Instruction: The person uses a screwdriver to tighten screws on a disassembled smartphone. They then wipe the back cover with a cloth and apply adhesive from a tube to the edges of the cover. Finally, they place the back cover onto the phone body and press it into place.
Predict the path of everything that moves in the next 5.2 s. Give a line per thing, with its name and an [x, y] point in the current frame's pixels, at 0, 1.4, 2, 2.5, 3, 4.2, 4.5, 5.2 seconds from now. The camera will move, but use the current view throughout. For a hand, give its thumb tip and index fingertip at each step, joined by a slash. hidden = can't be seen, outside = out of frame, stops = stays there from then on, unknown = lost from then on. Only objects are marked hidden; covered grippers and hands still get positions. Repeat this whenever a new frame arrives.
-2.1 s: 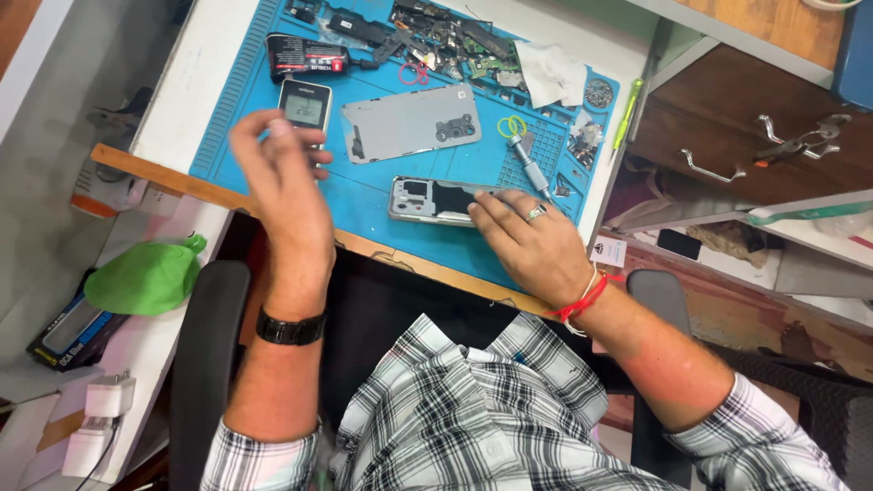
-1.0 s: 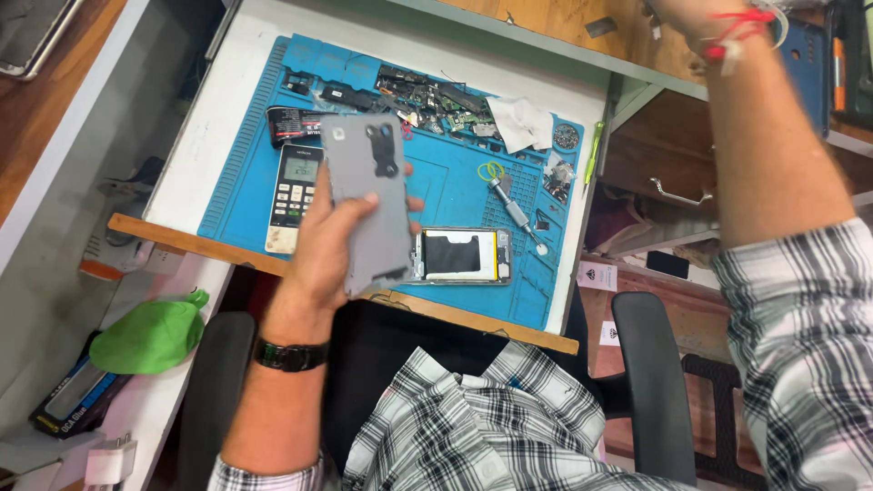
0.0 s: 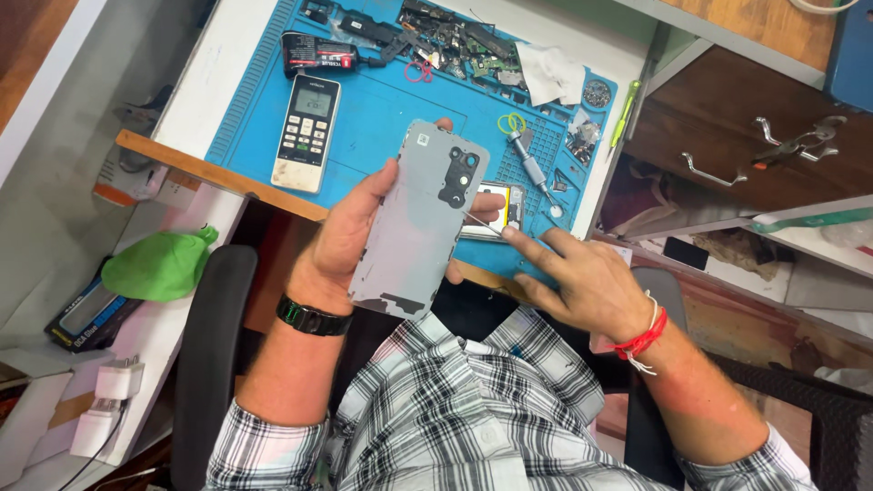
grey phone back cover: [419, 220] [408, 224] [402, 215] [405, 200] [402, 187] [471, 224] stops
blue electric screwdriver tool: [548, 251] [534, 266] [524, 276] [514, 289] [512, 291] [519, 287] [512, 294] [502, 309]
left hand: [390, 154]/[452, 121] [388, 155]/[449, 130] [376, 145]/[439, 116] [372, 128]/[454, 123] [362, 119]/[448, 115] [447, 158]/[513, 155] [442, 155]/[512, 162] [446, 155]/[502, 147]
right hand: [525, 282]/[509, 226] [519, 299]/[481, 253] [512, 308]/[473, 271] [511, 327]/[467, 291] [510, 324]/[466, 291] [510, 316]/[467, 269] [506, 329]/[460, 292] [497, 344]/[450, 313]

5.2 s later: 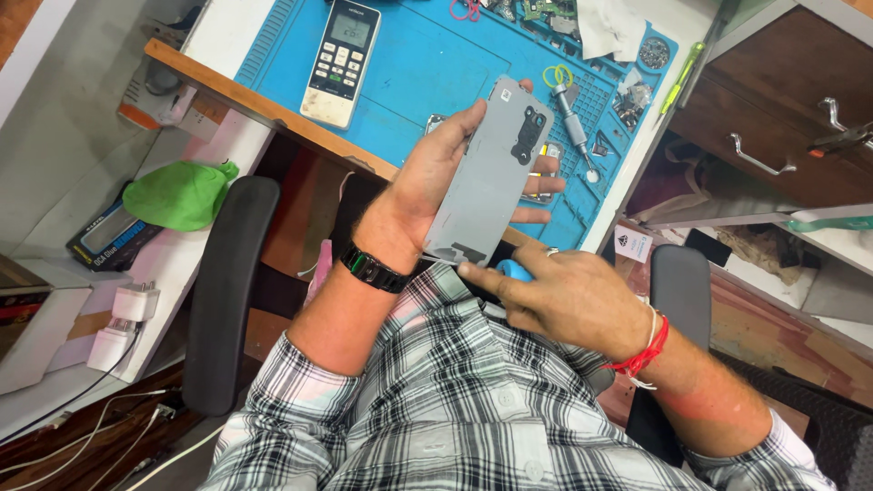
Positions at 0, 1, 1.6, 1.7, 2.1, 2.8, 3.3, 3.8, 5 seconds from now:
grey phone back cover: [490, 173] [485, 204] [482, 208] [478, 207] [478, 213] [474, 220] [480, 222] [482, 215] [468, 223]
blue electric screwdriver tool: [516, 273] [552, 238] [553, 241] [554, 241] [558, 229] [564, 234] [567, 233] [569, 233] [559, 238]
left hand: [478, 99]/[537, 99] [486, 134]/[539, 121] [485, 136]/[540, 124] [482, 136]/[539, 128] [471, 125]/[548, 141] [491, 146]/[549, 151] [502, 184]/[536, 140] [500, 178]/[528, 128] [481, 179]/[515, 141]
right hand: [506, 308]/[462, 270] [531, 267]/[499, 211] [533, 274]/[499, 213] [534, 273]/[499, 214] [539, 262]/[513, 200] [545, 251]/[540, 177] [552, 248]/[543, 174] [556, 247]/[542, 175] [542, 253]/[535, 179]

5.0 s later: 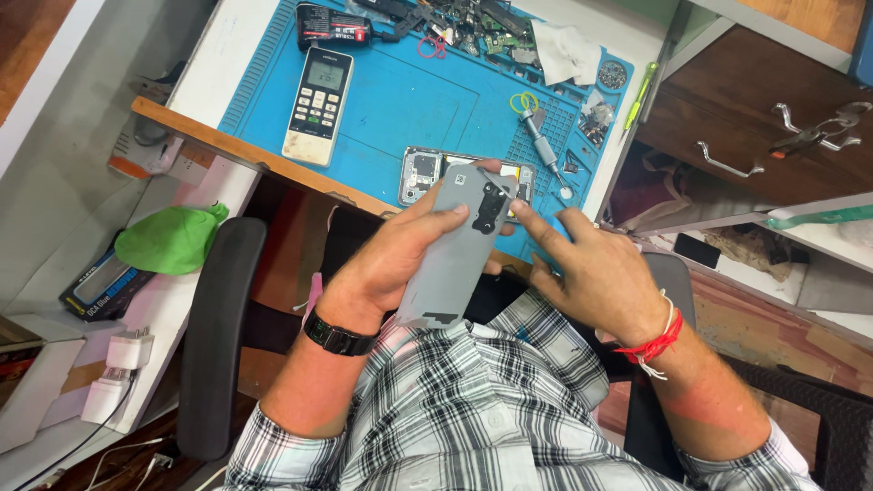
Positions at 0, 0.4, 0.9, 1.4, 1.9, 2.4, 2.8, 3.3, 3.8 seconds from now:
grey phone back cover: [456, 247] [453, 247] [447, 244] [442, 243] [441, 246] [445, 246] [444, 246] [438, 246] [444, 255]
left hand: [465, 205]/[495, 167] [458, 206]/[491, 171] [451, 200]/[488, 169] [443, 198]/[481, 165] [444, 202]/[482, 171] [450, 205]/[486, 178] [449, 205]/[486, 177] [439, 202]/[477, 173] [453, 214]/[486, 176]

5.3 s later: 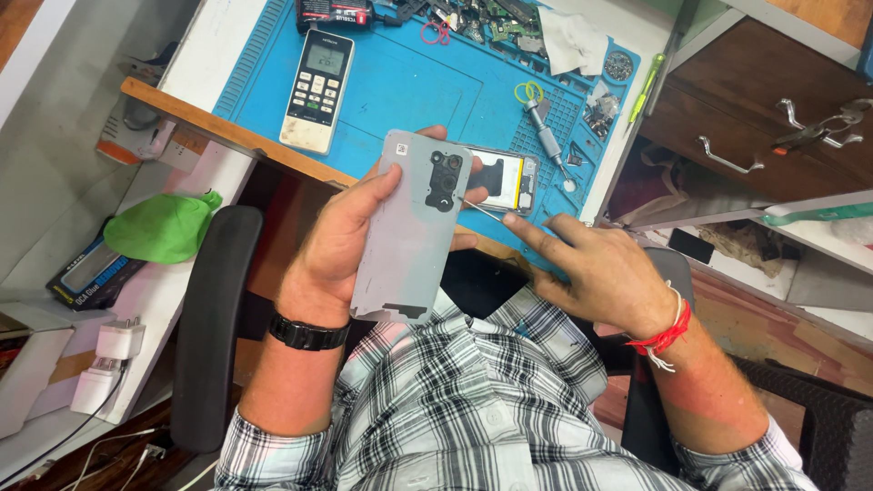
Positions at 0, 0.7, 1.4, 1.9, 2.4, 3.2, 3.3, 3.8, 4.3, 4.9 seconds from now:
grey phone back cover: [411, 226] [409, 228] [408, 229] [367, 251] [340, 249] [414, 227] [423, 226] [440, 215] [443, 213] [460, 211]
blue electric screwdriver tool: [554, 252] [553, 252] [546, 260] [586, 236] hidden hidden hidden hidden hidden hidden
red-handled brush: hidden hidden hidden hidden hidden hidden hidden [500, 332] [619, 224] [534, 272]
left hand: [392, 162]/[442, 131] [390, 162]/[442, 133] [391, 162]/[442, 135] [317, 171]/[406, 165] [284, 166]/[360, 152] [369, 147]/[441, 125] [382, 151]/[449, 124] [400, 130]/[464, 92] [402, 132]/[473, 104] [433, 124]/[499, 105]
right hand: [540, 280]/[507, 216] [540, 279]/[509, 214] [543, 279]/[503, 228] [583, 236]/[575, 166] outside [717, 32]/outside [725, 18]/outside [434, 355]/[420, 340] [530, 208]/[507, 195] [496, 274]/[490, 263]

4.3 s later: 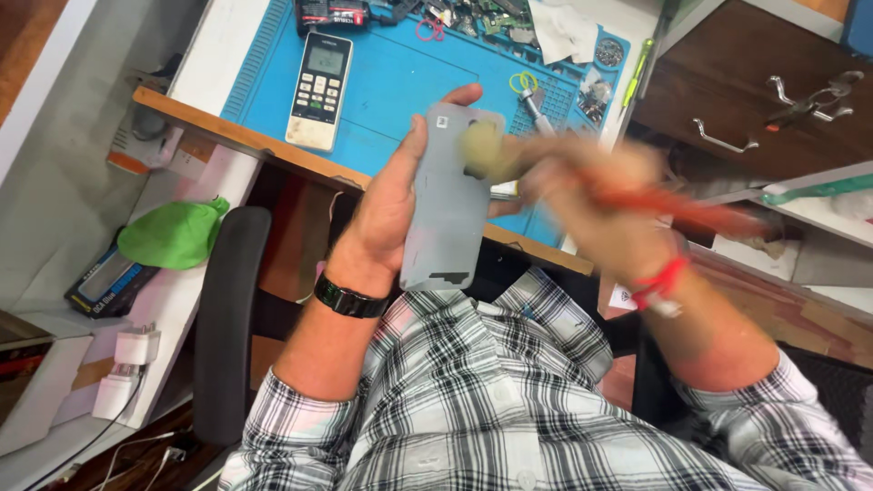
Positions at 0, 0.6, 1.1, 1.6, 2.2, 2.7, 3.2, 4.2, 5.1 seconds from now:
grey phone back cover: [452, 196] [468, 194] [464, 194] [459, 223] [465, 244] [465, 265] [473, 264] [465, 255] [495, 326]
red-handled brush: [621, 194] [547, 243] [532, 289] [599, 308] [609, 295] [574, 298] [595, 317] [751, 243] [742, 174]
left hand: [410, 119]/[476, 91] [439, 110]/[500, 92] [441, 114]/[498, 97] [436, 125]/[505, 119] [463, 171]/[502, 142] [469, 182]/[507, 171] [474, 190]/[513, 177] [440, 169]/[492, 156] [603, 447]/[626, 426]
right hand: [535, 184]/[512, 174] [505, 252]/[499, 244] [491, 321]/[484, 308] [517, 292]/[503, 278] [500, 245]/[509, 216] [518, 236]/[525, 227] [519, 252]/[528, 241] [582, 242]/[594, 216] [621, 198]/[625, 185]

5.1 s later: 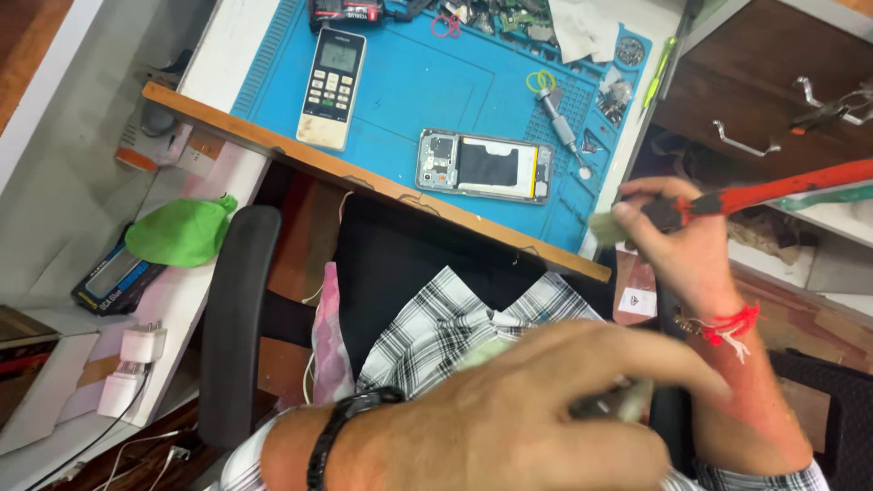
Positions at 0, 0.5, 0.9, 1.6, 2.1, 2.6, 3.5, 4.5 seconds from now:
grey phone back cover: [491, 357] [326, 322] hidden hidden [361, 285] [381, 251] [307, 253] [384, 275]
red-handled brush: [743, 196] [494, 141] [492, 135] [582, 169] [617, 78] [667, 17] outside hidden
red and black adhesive tube: [348, 10] [348, 10] [348, 10] [348, 10] [348, 10] [348, 10] outside [507, 286]
left hand: [602, 489]/[626, 467] [454, 332]/[440, 323] [441, 341]/[456, 282] [406, 297]/[409, 253] [375, 246]/[383, 198] [321, 145]/[392, 144] [315, 193]/[329, 210] [491, 249]/[483, 230]
right hand: [620, 211]/[623, 197] [449, 157]/[445, 132] [455, 184]/[452, 167] [554, 202]/[580, 208] [621, 139]/[623, 133] outside outside [509, 253]/[505, 240]

